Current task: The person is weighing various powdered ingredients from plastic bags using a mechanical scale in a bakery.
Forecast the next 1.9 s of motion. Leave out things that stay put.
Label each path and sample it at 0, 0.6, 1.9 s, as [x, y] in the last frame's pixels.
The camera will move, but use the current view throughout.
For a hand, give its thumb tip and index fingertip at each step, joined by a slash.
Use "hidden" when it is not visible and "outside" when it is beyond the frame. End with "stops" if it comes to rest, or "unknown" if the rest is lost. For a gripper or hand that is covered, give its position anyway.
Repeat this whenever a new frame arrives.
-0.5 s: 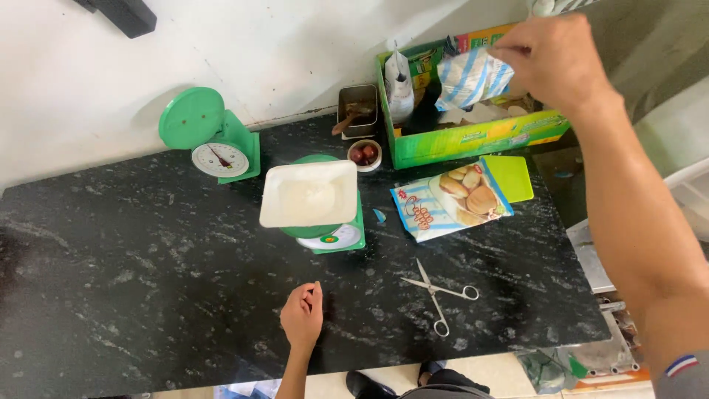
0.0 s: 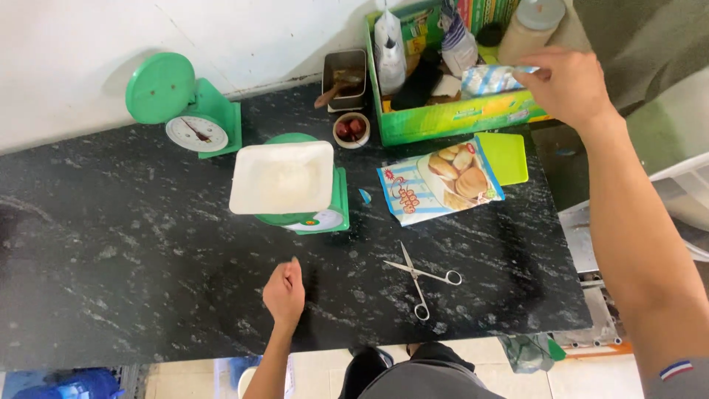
flat blue-striped packet with bread picture: [440, 181] [435, 189] outside
left hand: [298, 262]/[297, 269] [375, 213]/[370, 196] outside
right hand: [520, 77]/[523, 66] [437, 184]/[427, 151] outside

